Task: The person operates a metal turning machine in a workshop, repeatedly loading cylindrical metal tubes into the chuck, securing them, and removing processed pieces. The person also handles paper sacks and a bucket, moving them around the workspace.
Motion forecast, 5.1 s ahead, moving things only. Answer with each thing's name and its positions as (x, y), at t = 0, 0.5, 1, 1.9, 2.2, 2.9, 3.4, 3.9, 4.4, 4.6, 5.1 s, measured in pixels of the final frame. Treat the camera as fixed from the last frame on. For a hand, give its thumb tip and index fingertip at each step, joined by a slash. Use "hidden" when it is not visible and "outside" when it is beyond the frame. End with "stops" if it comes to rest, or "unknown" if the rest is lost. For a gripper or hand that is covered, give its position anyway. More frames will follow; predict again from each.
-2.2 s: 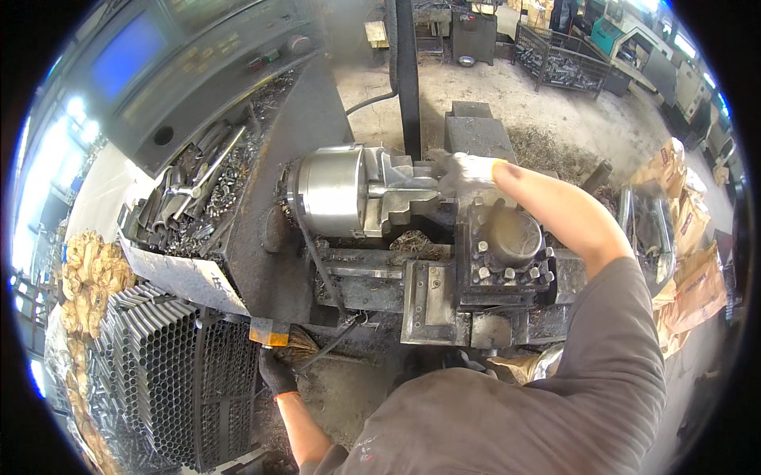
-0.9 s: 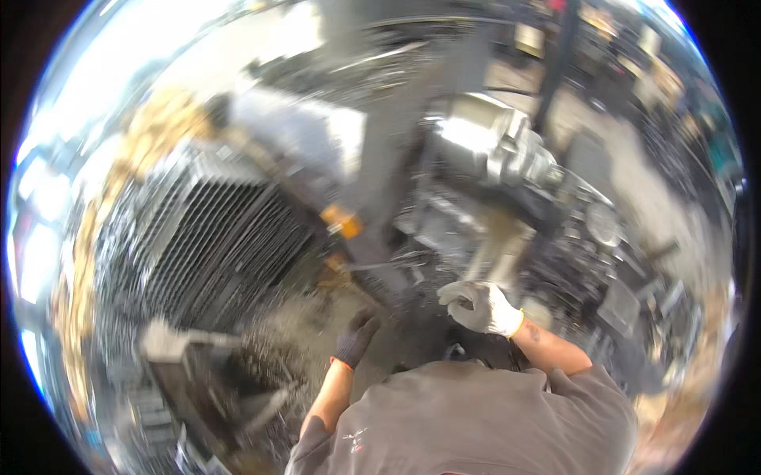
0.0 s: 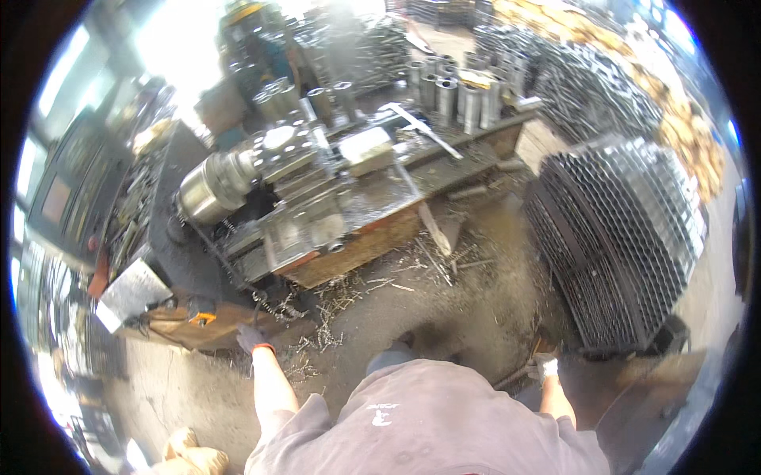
steel tube: hidden hidden hidden (676, 251) (645, 225) (332, 263) (268, 220) stops
steel tube: hidden hidden hidden (679, 262) (648, 234) (358, 254) (324, 210) (316, 203) stops
curly metal shaving: hidden hidden hidden hidden hidden hidden (272, 163) (274, 158) (276, 111) (216, 78) (174, 167)
left hand: (237, 323)/(248, 328) (205, 332)/(203, 338) (247, 269)/(236, 265) (460, 277)/(455, 281) (533, 261)/(524, 248) (362, 265)/(364, 256) (299, 230)/(289, 223) (311, 233)/(290, 214) (273, 281)/(254, 273) (271, 276)/(254, 266) (269, 177)/(276, 172)
right hand: (535, 356)/(531, 357) (493, 330)/(491, 334) (549, 290)/(548, 291) (683, 262)/(680, 258) (646, 252)/(640, 245) (383, 275)/(376, 231) (320, 226)/(317, 206) (274, 159)/(290, 149) (281, 110)/(283, 108) (224, 89)/(229, 73) (190, 167)/(180, 164)

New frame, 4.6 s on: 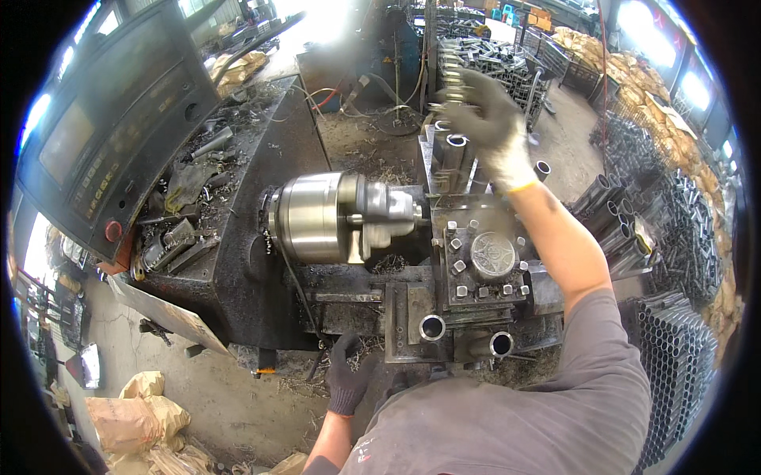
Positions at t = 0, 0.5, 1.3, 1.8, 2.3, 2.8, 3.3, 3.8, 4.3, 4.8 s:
steel tube: (432, 330) (432, 330) (432, 330) (432, 330) (432, 330) (432, 330) (426, 336) (449, 197) (444, 218) (421, 217)
steel tube: (395, 211) (395, 211) (395, 211) (406, 199) (437, 219) (463, 215) (469, 212) hidden hidden hidden
curly metal shaving: (451, 81) (310, 199) hidden hidden hidden hidden hidden hidden hidden hidden
left hand: (371, 358)/(351, 336) (433, 258)/(437, 246) (385, 296)/(376, 265) (422, 215)/(418, 198) (420, 221)/(417, 201) (417, 224)/(417, 200) (436, 341)/(430, 316) (393, 269)/(379, 266) (329, 356)/(331, 357) (245, 381)/(261, 387)
right hand: (448, 105)/(458, 78) (343, 217)/(318, 190) (426, 195)/(427, 188) (433, 218)/(427, 227) (452, 229)/(440, 228) (486, 224)/(479, 221) (470, 190)/(463, 174) (479, 194)/(472, 182) (467, 230)/(468, 222) (439, 225)/(444, 217)

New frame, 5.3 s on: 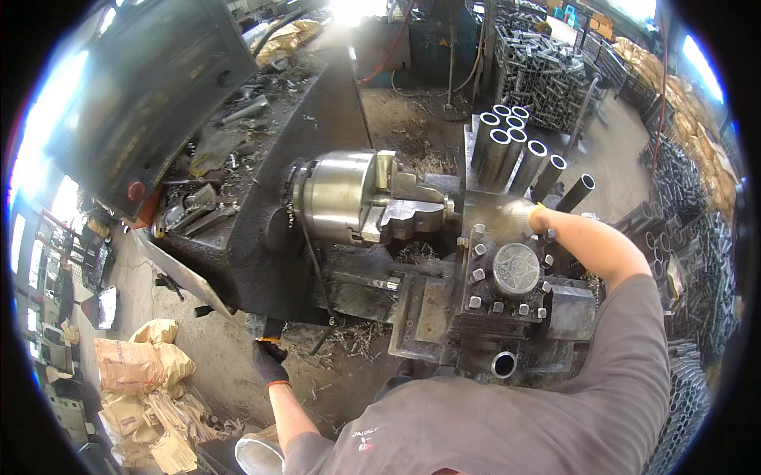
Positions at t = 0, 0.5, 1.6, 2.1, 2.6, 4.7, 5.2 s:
steel tube: (574, 195) (589, 193) (380, 448) outside outside stops
left hand: (249, 341)/(263, 338) (187, 178)/(160, 159) (365, 473)/(360, 472) outside outside unknown
right hand: (507, 229)/(503, 224) (583, 193)/(590, 191) (382, 463)/(370, 446) outside outside outside unknown

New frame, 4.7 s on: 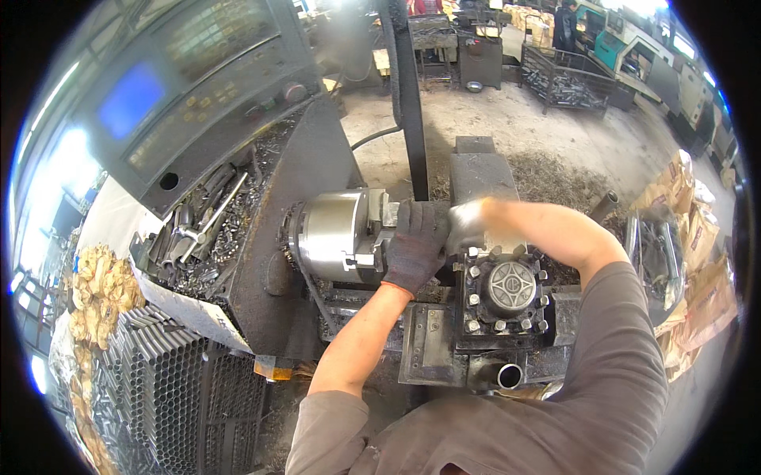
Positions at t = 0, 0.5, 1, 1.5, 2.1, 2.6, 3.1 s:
steel tube: (430, 216) (590, 246) (586, 404) hidden hidden hidden hidden
steel tube: (501, 376) (501, 376) (501, 376) (499, 354) (455, 236) (403, 241) (403, 241)
left hand: (442, 246)/(441, 221) (437, 252)/(439, 220) (343, 239)/(331, 200) (356, 282)/(346, 263) (263, 379)/(272, 372) (271, 377)/(275, 377) (279, 182)/(251, 147)
right hand: (481, 248)/(472, 243) (569, 258)/(579, 226) (601, 382)/(612, 374) (520, 351)/(517, 327) (489, 248)/(487, 239) (455, 240)/(441, 197) (521, 365)/(513, 354)

